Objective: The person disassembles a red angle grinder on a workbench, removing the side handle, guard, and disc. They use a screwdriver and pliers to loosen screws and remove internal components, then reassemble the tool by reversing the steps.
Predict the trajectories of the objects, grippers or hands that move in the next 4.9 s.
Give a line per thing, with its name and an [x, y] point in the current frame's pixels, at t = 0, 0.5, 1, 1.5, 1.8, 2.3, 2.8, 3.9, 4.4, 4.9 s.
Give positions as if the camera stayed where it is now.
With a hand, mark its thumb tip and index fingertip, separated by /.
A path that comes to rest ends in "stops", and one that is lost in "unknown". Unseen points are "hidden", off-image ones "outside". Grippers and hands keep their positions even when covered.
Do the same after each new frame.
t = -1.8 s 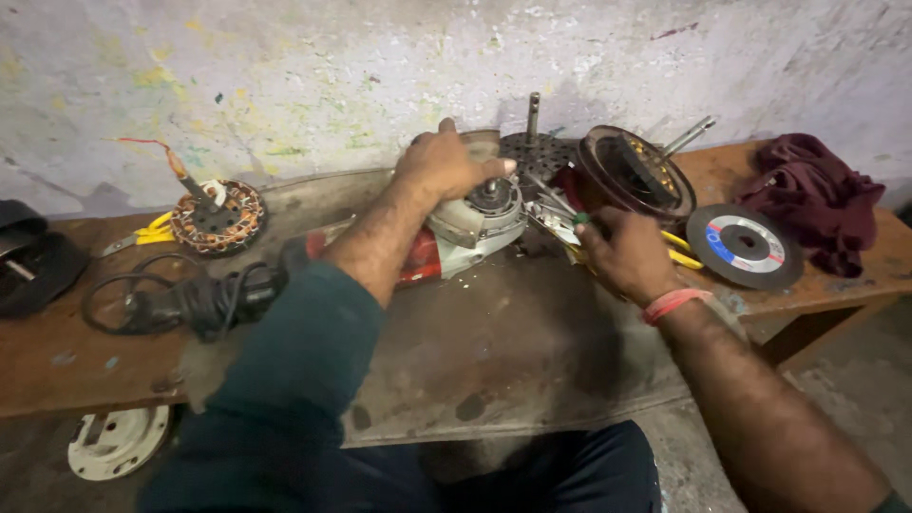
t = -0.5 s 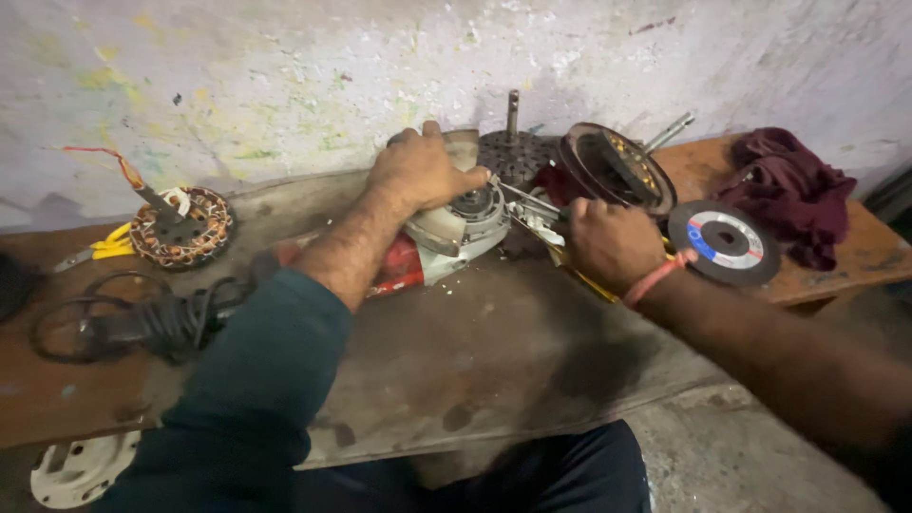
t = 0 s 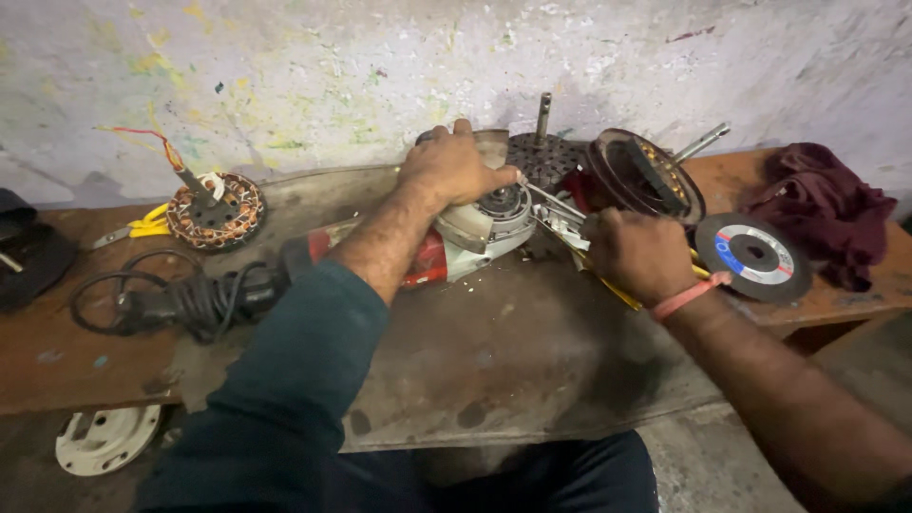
half-round metal grinder guard: [465, 214] [463, 212] [462, 212] [461, 213] [460, 213] [463, 213] [464, 213] [460, 215] [450, 192] [456, 172]
green-handled screwdriver: [584, 218] [585, 221] [585, 221] [580, 224] [584, 218] [590, 218] [591, 217] [578, 213] [553, 213] [551, 215]
left hand: [518, 178]/[457, 121] [514, 177]/[453, 120] [518, 174]/[466, 130] [514, 172]/[453, 120] [511, 173]/[450, 122] [512, 172]/[452, 121] [513, 174]/[454, 121] [510, 163]/[459, 134] [438, 165]/[430, 163] [448, 139]/[446, 133]
right hand: [585, 240]/[598, 229] [581, 241]/[598, 239] [580, 231]/[594, 241] [577, 234]/[584, 249] [585, 228]/[596, 221] [584, 233]/[601, 226] [590, 230]/[601, 226] [564, 220]/[578, 228] [534, 219]/[536, 200] [528, 223]/[533, 204]

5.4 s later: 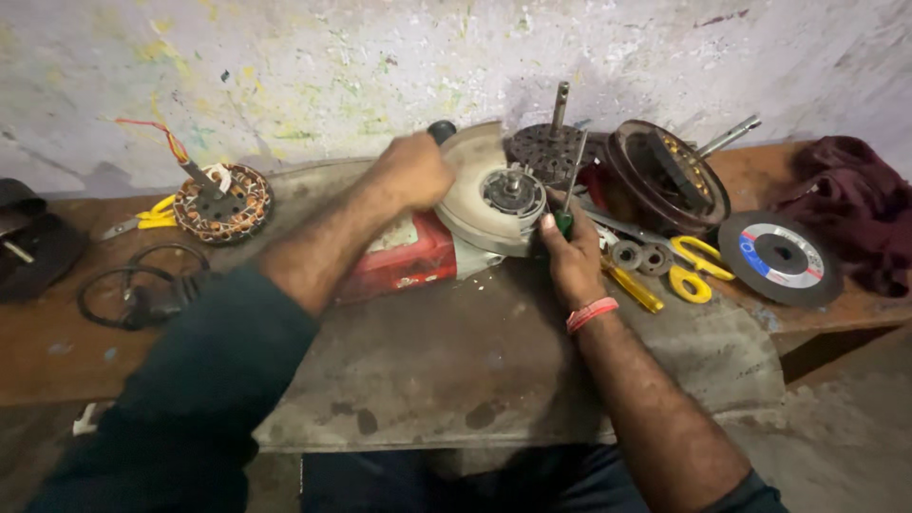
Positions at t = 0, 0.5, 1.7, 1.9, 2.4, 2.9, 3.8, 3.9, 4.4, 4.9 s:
half-round metal grinder guard: [463, 197] [472, 207] [493, 224] [486, 225] [508, 231] [507, 220] [470, 203] [465, 191] [522, 149] [534, 153]
green-handled screwdriver: [566, 214] [589, 222] hidden hidden hidden hidden [561, 237] stops
left hand: [460, 159]/[433, 160] [453, 159]/[442, 153] [464, 151]/[467, 150] [473, 134]/[465, 149] [466, 152]/[443, 154] [464, 153]/[441, 170] [468, 147]/[458, 151] [476, 123]/[463, 117] [475, 143]/[458, 158] [476, 142]/[456, 152]
right hand: [545, 218]/[544, 194] [584, 240]/[610, 203] [541, 224]/[544, 179] [541, 222]/[544, 184] [577, 225]/[579, 207] [597, 190]/[572, 193] [595, 194]/[591, 182] [574, 187]/[567, 168] [562, 203]/[556, 201] [544, 224]/[557, 202]

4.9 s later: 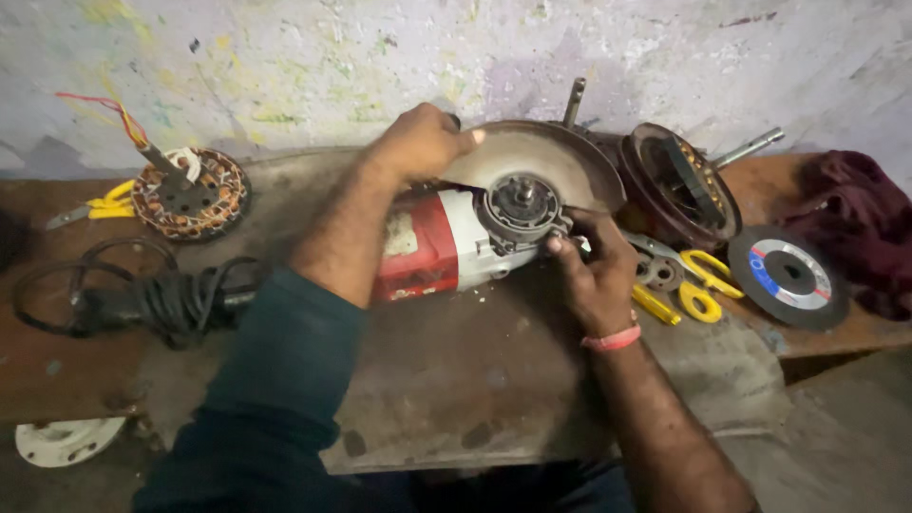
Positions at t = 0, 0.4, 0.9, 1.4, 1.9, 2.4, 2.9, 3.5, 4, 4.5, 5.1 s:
half-round metal grinder guard: [543, 154] [542, 149] [563, 149] [556, 154] [563, 161] [561, 165] [564, 163] [554, 158] [521, 158] [521, 156] [486, 158]
green-handled screwdriver: [602, 270] [602, 270] [602, 270] [602, 270] [602, 270] [602, 270] [602, 270] [602, 270] hidden hidden [635, 271]
left hand: [481, 139]/[457, 148] [476, 134]/[454, 146] [494, 117]/[466, 133] [494, 125]/[471, 131] [495, 124]/[477, 132] [495, 137]/[475, 136] [496, 127]/[475, 140] [480, 133]/[475, 133] [481, 149]/[459, 172] [479, 145]/[468, 157] [472, 131]/[454, 155]
right hand: [554, 235]/[569, 210] [559, 228]/[576, 203] [666, 217]/[628, 213] [624, 195]/[618, 182] [629, 211]/[622, 194] [635, 198]/[620, 197] [628, 220]/[624, 195] [559, 240]/[571, 217] [575, 222]/[574, 202] [572, 223]/[570, 202] [596, 242]/[622, 232]

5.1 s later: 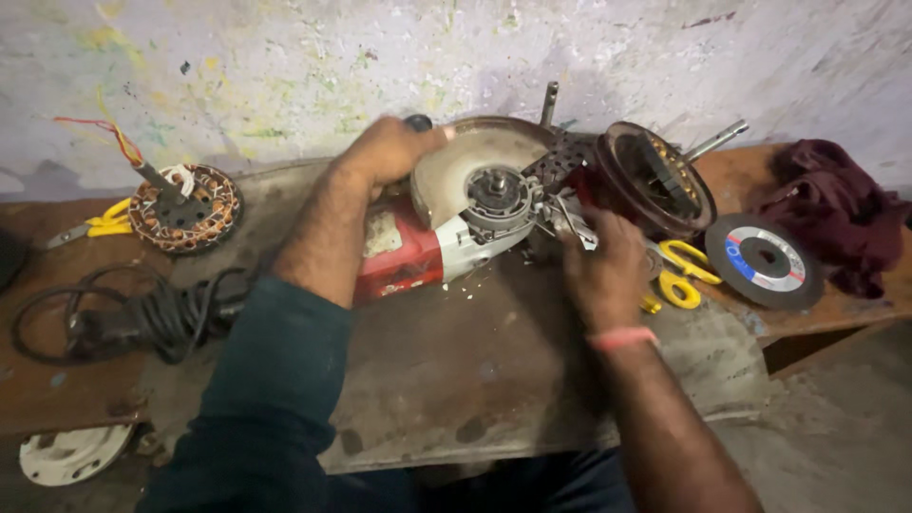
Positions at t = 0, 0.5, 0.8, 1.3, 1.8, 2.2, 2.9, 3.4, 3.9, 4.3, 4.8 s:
green-handled screwdriver: [584, 245] [586, 250] [562, 264] [557, 270] [561, 272] [558, 271] [587, 229] [597, 241] [600, 227] [595, 228] [584, 240]
left hand: [445, 134]/[430, 158] [440, 131]/[453, 125] [441, 130]/[454, 124] [441, 132]/[456, 126] [441, 132]/[454, 125] [440, 133]/[455, 130] [443, 153]/[460, 136] [443, 154]/[461, 132] [441, 152]/[458, 128] [440, 154]/[458, 132] [445, 148]/[463, 127]
right hand: [565, 232]/[589, 221] [593, 266]/[604, 251] [574, 281]/[579, 258] [572, 286]/[575, 263] [575, 286]/[578, 262] [571, 286]/[574, 263] [585, 237]/[603, 251] [604, 211]/[594, 242] [593, 240]/[617, 232] [587, 242]/[607, 247] [588, 233]/[588, 265]

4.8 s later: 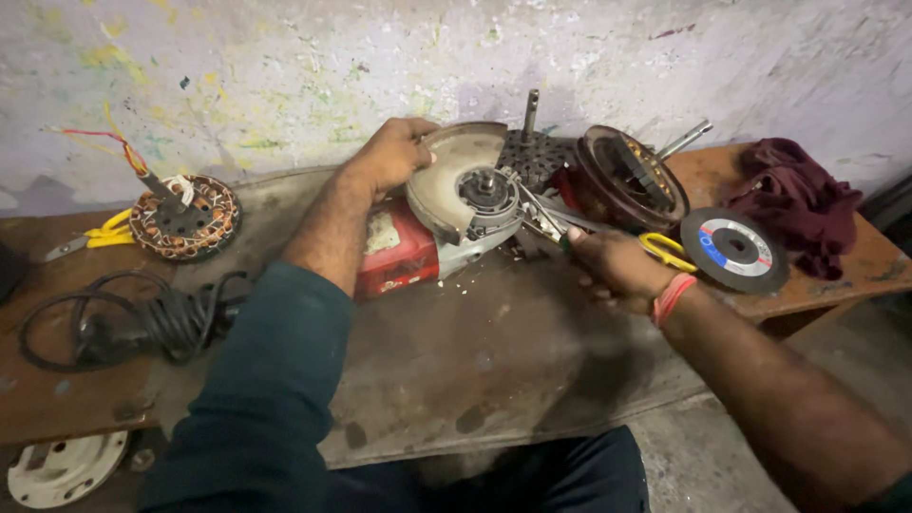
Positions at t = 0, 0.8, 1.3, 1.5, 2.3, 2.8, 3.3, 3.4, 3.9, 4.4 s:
half-round metal grinder guard: [440, 174] [444, 164] [452, 158] [449, 156] [442, 156] [459, 149] [485, 154] [489, 158] [488, 156] [498, 162]
green-handled screwdriver: [567, 239] [582, 254] hidden hidden hidden hidden hidden [546, 276] stops
left hand: [432, 159]/[449, 139] [429, 119]/[409, 126] [432, 151]/[427, 166] [433, 142]/[427, 148] [428, 137]/[420, 150] [434, 137]/[404, 160] [435, 153]/[413, 148] [437, 150]/[404, 154] [426, 171]/[418, 173] [420, 165]/[415, 171]
right hand: [571, 234]/[573, 265] [590, 267]/[604, 254] [530, 174]/[514, 166] [522, 187]/[512, 172] [517, 192]/[511, 183] [514, 193]/[515, 186] [581, 169]/[545, 174] [586, 168]/[543, 177] [569, 169]/[534, 188] [566, 175]/[533, 185]

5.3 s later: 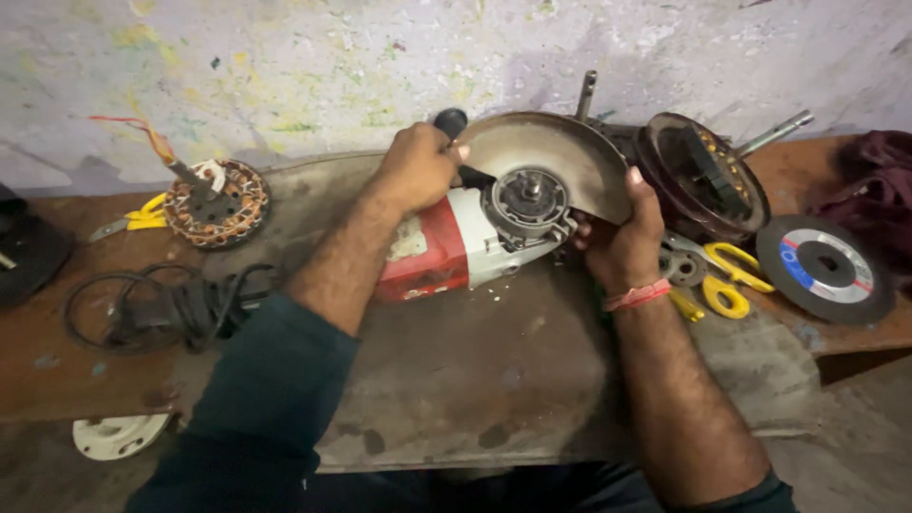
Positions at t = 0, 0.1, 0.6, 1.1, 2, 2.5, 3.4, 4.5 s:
green-handled screwdriver: [603, 295] [604, 292] [609, 278] [613, 264] [628, 316] [621, 301] [602, 279] [620, 271]
left hand: [466, 152]/[455, 166] [468, 152]/[455, 166] [468, 153]/[455, 163] [467, 149]/[453, 151] [476, 146]/[449, 154] [471, 148]/[461, 145] [469, 139]/[455, 146] [465, 142]/[466, 135]
right hand: [644, 176]/[593, 181] [638, 174]/[591, 182] [643, 178]/[594, 183] [599, 275]/[641, 259] [633, 332]/[642, 309] [633, 316]/[638, 289] [602, 292]/[612, 279] [617, 293]/[617, 272]

